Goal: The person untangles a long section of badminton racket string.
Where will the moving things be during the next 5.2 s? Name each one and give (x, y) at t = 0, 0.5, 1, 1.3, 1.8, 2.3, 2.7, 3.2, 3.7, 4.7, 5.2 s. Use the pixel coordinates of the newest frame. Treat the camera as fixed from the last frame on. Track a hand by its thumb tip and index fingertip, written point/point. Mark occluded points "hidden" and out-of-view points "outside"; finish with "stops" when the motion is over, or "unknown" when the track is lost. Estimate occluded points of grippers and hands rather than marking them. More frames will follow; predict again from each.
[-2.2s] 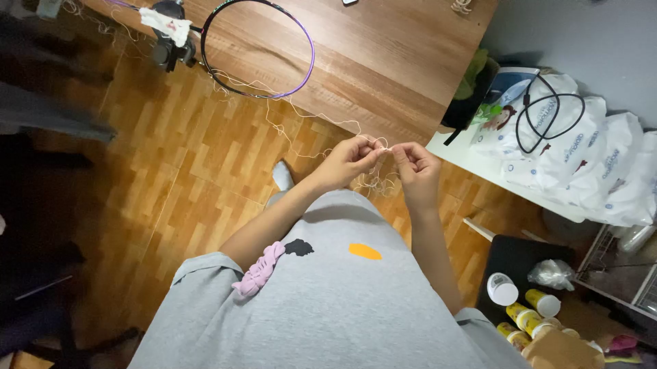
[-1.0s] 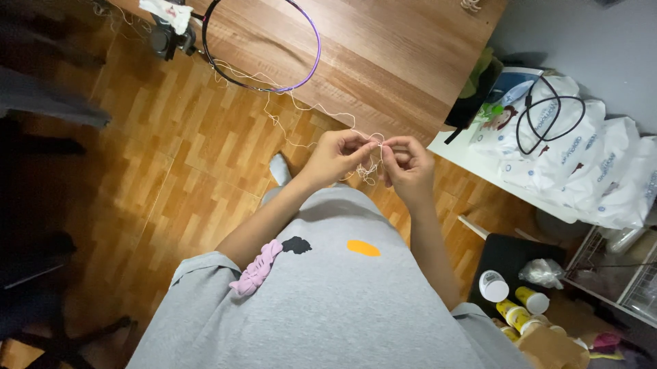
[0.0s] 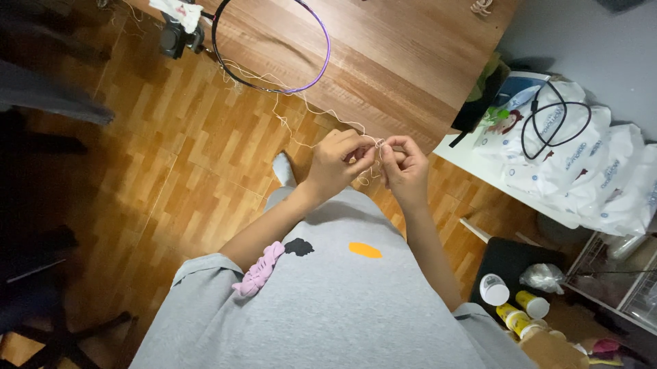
white badminton racket string: (376, 150) (377, 155) (371, 159) (367, 160) (385, 168) (371, 146) (373, 154) (383, 156) (388, 154) (385, 152) (357, 167)
left hand: (374, 152)/(373, 144) (372, 150)/(372, 144) (371, 146)/(376, 143) (337, 115)/(347, 118) (351, 123)/(361, 126) (360, 126)/(372, 132) (377, 153)/(377, 143) (379, 152)/(384, 151) (382, 156)/(385, 151) (369, 168)/(378, 170) (353, 104)/(360, 118)
right hand: (385, 146)/(384, 147) (397, 142)/(390, 141) (383, 155)/(382, 153) (385, 186)/(381, 187) (408, 205)/(402, 205) (389, 165)/(388, 152) (387, 158)/(384, 156) (393, 155)/(384, 155) (394, 150)/(385, 157) (400, 139)/(394, 138) (391, 168)/(382, 175)

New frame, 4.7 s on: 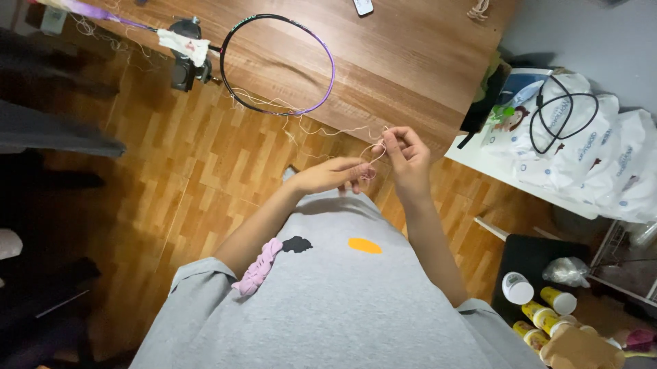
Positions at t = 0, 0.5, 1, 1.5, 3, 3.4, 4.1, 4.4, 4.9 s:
white badminton racket string: (376, 150) (350, 166) (366, 170) (362, 180) (341, 169) (338, 145) (359, 165) (397, 157) (404, 181)
left hand: (361, 166)/(372, 169) (341, 104)/(349, 118) (318, 92)/(324, 116) (279, 73)/(290, 93) (403, 159)/(417, 162) (351, 120)/(361, 132) (301, 91)/(311, 101) (336, 118)/(353, 102) (406, 169)/(410, 144)
right hand: (388, 135)/(384, 135) (383, 166)/(376, 174) (397, 181)/(392, 194) (456, 181)/(450, 207) (457, 205)/(460, 197) (379, 171)/(377, 166) (404, 190)/(398, 202) (437, 178)/(426, 191) (448, 186)/(422, 171)

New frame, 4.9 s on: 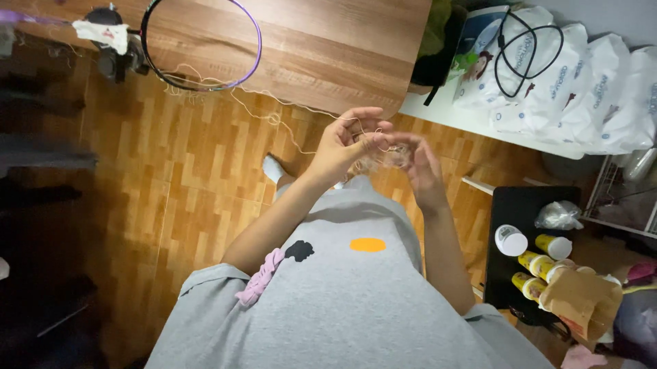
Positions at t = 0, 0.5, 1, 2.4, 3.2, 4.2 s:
white badminton racket string: (378, 152) (364, 154) (367, 152) (307, 132) (242, 95) (330, 114)
left hand: (377, 138)/(379, 110) (356, 125)/(361, 110) (340, 120)/(345, 114) (202, 90)/(206, 94) (130, 41)/(139, 22) (281, 69)/(294, 85)
right hand: (423, 149)/(396, 137) (389, 151)/(387, 148) (414, 145)/(397, 152) (548, 155)/(567, 151) (497, 221)/(488, 225) (407, 167)/(400, 184)

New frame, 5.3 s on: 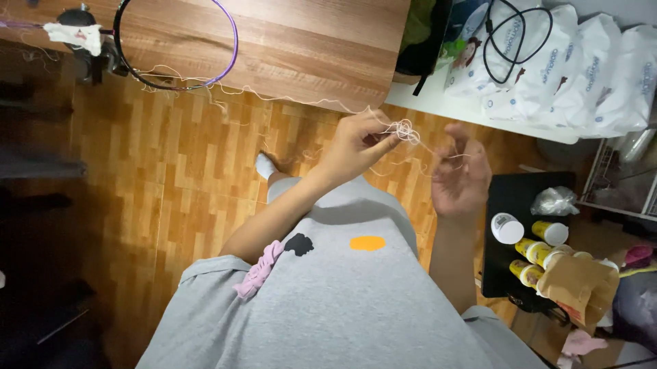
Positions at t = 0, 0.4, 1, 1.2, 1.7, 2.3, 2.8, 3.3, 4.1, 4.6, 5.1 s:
white badminton racket string: (404, 131) (391, 135) (358, 123) (344, 131) (337, 129) (338, 131) (337, 103) (327, 122) (316, 119) (322, 99) (342, 107)
left hand: (397, 137)/(408, 125) (393, 146)/(391, 136) (361, 130)/(355, 125) (332, 118)/(324, 113) (333, 127)/(325, 127) (333, 124)/(341, 134) (289, 100)/(309, 106) (294, 146)/(311, 153) (277, 144)/(286, 142) (238, 150)/(245, 147) (286, 171)/(289, 169)
right hand: (480, 154)/(466, 165) (396, 142)/(403, 132) (369, 131)/(379, 118) (357, 138)/(358, 124) (346, 135)/(347, 134) (357, 106)/(353, 117) (382, 60)/(385, 85) (350, 75)/(351, 94) (344, 78)/(342, 85) (360, 43)/(356, 54) (349, 77)/(348, 71)

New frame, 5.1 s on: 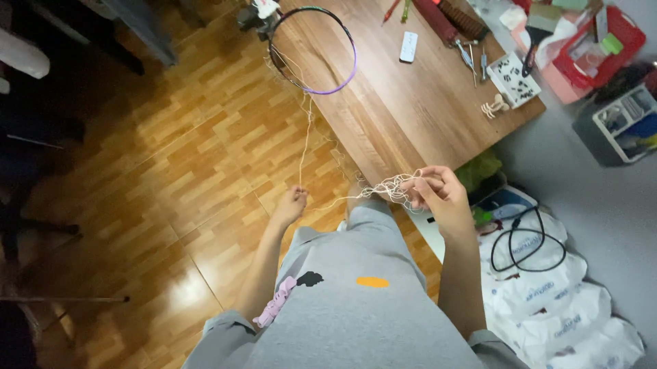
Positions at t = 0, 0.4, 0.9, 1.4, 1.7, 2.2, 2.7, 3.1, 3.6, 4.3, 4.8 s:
white badminton racket string: (390, 189) (401, 187) (399, 190) (393, 185) (393, 188) (388, 186) (381, 187) (399, 193) (382, 183) (334, 193) (296, 222)
left hand: (305, 194)/(308, 195) (336, 180)/(354, 153) (412, 205)/(403, 128) (405, 191)/(399, 128) (404, 198)/(402, 138) (399, 196)/(403, 143) (361, 165)/(373, 137) (297, 126)/(290, 138) (355, 133)/(345, 141) (209, 89)/(210, 105) (227, 165)/(232, 176)
right hand: (419, 180)/(420, 174) (430, 190)/(428, 186) (423, 202)/(428, 190) (417, 198)/(413, 194) (416, 196)/(415, 193) (405, 197)/(410, 186) (452, 205)/(441, 200) (477, 233)/(479, 225) (465, 242)/(470, 226) (477, 270)/(485, 288) (629, 304)/(612, 297)

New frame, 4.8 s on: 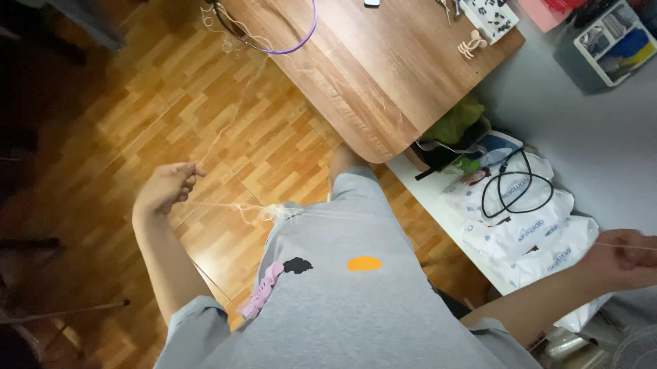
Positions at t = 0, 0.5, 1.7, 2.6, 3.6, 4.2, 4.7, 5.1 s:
white badminton racket string: (275, 212) (318, 188) (374, 176) (384, 163) (378, 168) (382, 162) (391, 145) (373, 172)
left hand: (192, 164)/(200, 174) (185, 150)/(197, 165) (351, 122)/(363, 89) (378, 171)/(379, 161) (353, 137)/(351, 159) (324, 127)/(330, 151) (289, 100)/(306, 105) (256, 72)/(240, 63)

